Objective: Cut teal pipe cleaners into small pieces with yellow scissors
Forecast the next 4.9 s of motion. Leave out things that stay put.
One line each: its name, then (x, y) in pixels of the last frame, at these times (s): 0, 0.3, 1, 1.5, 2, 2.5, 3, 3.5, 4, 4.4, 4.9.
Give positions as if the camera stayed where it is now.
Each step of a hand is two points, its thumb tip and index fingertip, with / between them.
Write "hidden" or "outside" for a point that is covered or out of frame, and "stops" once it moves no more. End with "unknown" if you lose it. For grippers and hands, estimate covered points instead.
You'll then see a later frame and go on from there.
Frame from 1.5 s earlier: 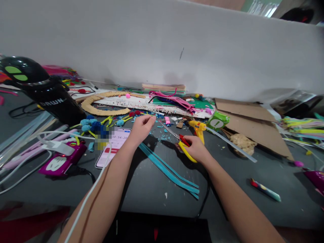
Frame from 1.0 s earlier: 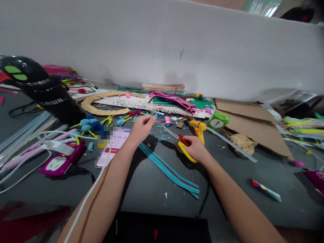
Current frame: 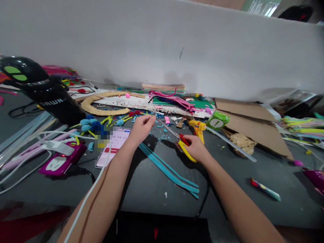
yellow and red scissors: (180, 139) (180, 140) (183, 138) (184, 137) stops
small teal pipe cleaner piece: (156, 118) (156, 118) (150, 131) hidden hidden hidden hidden hidden hidden hidden hidden
left hand: (157, 117)/(151, 127) (156, 117)/(151, 127) (152, 127)/(146, 134) (151, 124)/(151, 126) (166, 130)/(164, 130) (165, 128)/(164, 129) (165, 129)/(164, 130) (166, 131)/(166, 130) (163, 128)/(165, 128) (168, 123)/(166, 121) (166, 122)/(163, 121)
right hand: (177, 145)/(183, 148) (177, 145)/(182, 148) (178, 143)/(186, 145) (179, 142)/(188, 144) (181, 141)/(188, 144) (180, 141)/(189, 144) (181, 141)/(188, 144) (181, 141)/(189, 144) (181, 142)/(189, 144) (180, 139)/(190, 143) (179, 140)/(190, 143)

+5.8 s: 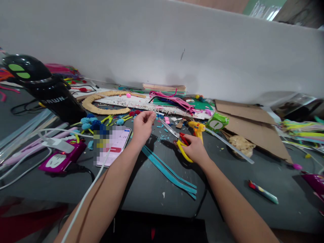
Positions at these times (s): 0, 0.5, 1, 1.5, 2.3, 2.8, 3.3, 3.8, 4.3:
left hand: (157, 113)/(155, 115) (157, 114)/(155, 115) (158, 113)/(157, 114) (157, 115)/(156, 122) (158, 116)/(157, 120) stops

